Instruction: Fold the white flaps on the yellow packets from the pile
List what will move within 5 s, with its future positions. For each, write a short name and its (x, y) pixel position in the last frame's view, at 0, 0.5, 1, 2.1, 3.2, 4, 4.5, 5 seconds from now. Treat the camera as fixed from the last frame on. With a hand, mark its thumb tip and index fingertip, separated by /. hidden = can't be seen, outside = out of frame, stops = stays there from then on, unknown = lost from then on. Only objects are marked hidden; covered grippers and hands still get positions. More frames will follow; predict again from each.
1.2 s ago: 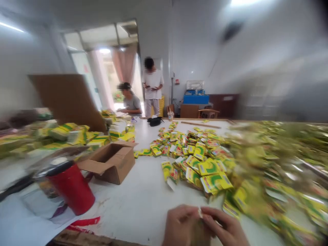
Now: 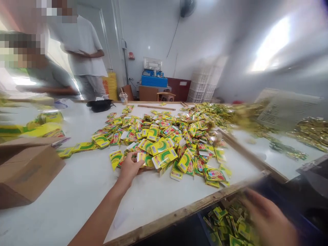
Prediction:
yellow packet with white flap: (145, 161) (152, 201) (151, 197) (149, 208) hidden hidden hidden hidden
yellow packet with white flap: (123, 161) (123, 161) (123, 161) (123, 161) (115, 182) (132, 213) (132, 219) (132, 225)
left hand: (143, 159)/(138, 151) (145, 196)/(148, 193) (148, 186)/(149, 179) (145, 200)/(150, 194) (114, 176)/(115, 168) (122, 203)/(124, 179) unknown
right hand: (239, 197)/(237, 188) (154, 205)/(152, 186) (157, 186)/(151, 180) (152, 198)/(152, 193) unknown

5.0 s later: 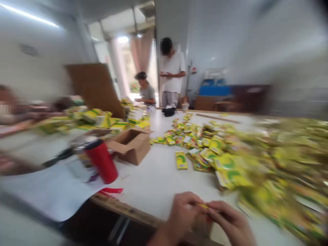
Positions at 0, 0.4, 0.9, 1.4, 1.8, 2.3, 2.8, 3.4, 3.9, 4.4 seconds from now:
yellow packet with white flap: (202, 220) (208, 215) outside hidden hidden hidden hidden hidden hidden hidden
yellow packet with white flap: (233, 178) (233, 178) (237, 173) (217, 217) (218, 219) (210, 215) stops
left hand: (209, 208)/(208, 207) (201, 211)/(209, 203) (229, 185)/(230, 168) (221, 215)/(223, 209) (217, 207)/(221, 208) (210, 204)/(209, 207) (208, 201)/(209, 195) (205, 211)/(214, 204) (209, 204)/(213, 200) (207, 211)/(212, 200)
right hand: (211, 213)/(207, 210) (213, 214)/(211, 206) outside (234, 217)/(228, 204) (230, 214)/(225, 210) (217, 208)/(210, 202) (218, 204)/(216, 202) (217, 213)/(218, 205) (220, 206)/(218, 204) (218, 213)/(217, 204)

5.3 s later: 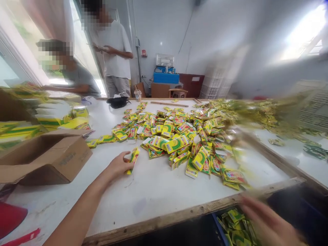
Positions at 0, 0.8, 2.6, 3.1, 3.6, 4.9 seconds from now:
yellow packet with white flap: (133, 161) (169, 196) (169, 199) hidden hidden hidden
yellow packet with white flap: (176, 144) (176, 144) (176, 144) (182, 141) (162, 200) (159, 197)
left hand: (136, 164)/(134, 154) (162, 192)/(164, 188) (165, 195)/(169, 184) (182, 148)/(181, 138) (159, 193)/(165, 189) (154, 194)/(158, 187)
right hand: (245, 207)/(245, 199) (177, 188)/(171, 189) (179, 194)/(179, 191) (258, 211)/(255, 202) (170, 187)/(166, 191) (163, 191)/(163, 187)

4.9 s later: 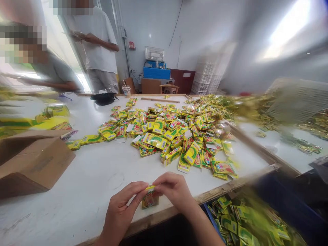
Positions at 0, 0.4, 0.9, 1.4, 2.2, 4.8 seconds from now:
yellow packet with white flap: (150, 197) (152, 200) (149, 205) (264, 204) hidden hidden
yellow packet with white flap: (173, 154) (173, 154) (173, 154) (173, 154) (170, 178) (180, 186)
yellow packet with white flap: (157, 141) (157, 141) (157, 141) (157, 141) (159, 182) (161, 166)
left hand: (145, 194)/(149, 187) (143, 208)/(151, 196) (144, 210)/(149, 197) (171, 160)/(172, 152) (150, 188)/(155, 179) (177, 181)/(176, 176)
right hand: (153, 190)/(154, 186) (158, 199)/(152, 190) (162, 205)/(154, 198) (266, 201)/(260, 193) (179, 187)/(173, 181) (186, 184)/(183, 176)

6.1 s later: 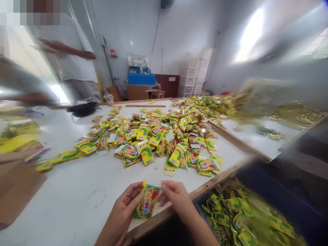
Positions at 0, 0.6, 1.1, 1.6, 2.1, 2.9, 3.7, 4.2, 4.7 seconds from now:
yellow packet with white flap: (147, 202) (135, 211) (132, 216) (133, 216) (132, 220) (122, 227) (129, 225) (139, 211) (139, 213)
left hand: (144, 192)/(145, 182) (127, 202)/(132, 202) (124, 211)/(126, 203) (125, 219)/(130, 205) (128, 226)/(131, 209) (127, 221)/(129, 202) (129, 219)/(133, 207) (133, 208)/(136, 196) (133, 213)/(139, 206)
right hand: (162, 183)/(156, 185) (140, 205)/(141, 199) (137, 201)/(134, 201) (136, 211)/(135, 204) (142, 214)/(134, 213) (126, 221)/(130, 224) (132, 218)/(136, 221) (143, 202)/(139, 197) (147, 205)/(138, 205)

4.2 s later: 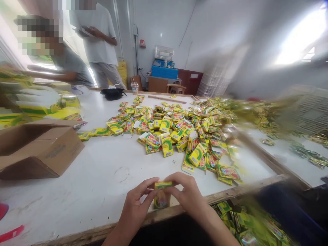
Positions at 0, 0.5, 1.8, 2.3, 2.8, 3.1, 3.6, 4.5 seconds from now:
yellow packet with white flap: (162, 195) (163, 198) (179, 191) hidden hidden hidden hidden hidden
yellow packet with white flap: (166, 145) (166, 145) (166, 145) (170, 146) (163, 192) (165, 197) stops
left hand: (157, 191)/(160, 181) (157, 195)/(163, 191) (164, 179)/(168, 171) (172, 151)/(167, 138) (158, 179)/(162, 175) (165, 193)/(168, 193) (165, 184)/(172, 183) (164, 189)/(166, 187)
right hand: (167, 188)/(164, 183) (171, 192)/(163, 190) (190, 186)/(186, 182) (221, 195)/(217, 185) (176, 189)/(169, 183) (175, 192)/(171, 190) (175, 190)/(171, 185) (173, 186)/(171, 184)

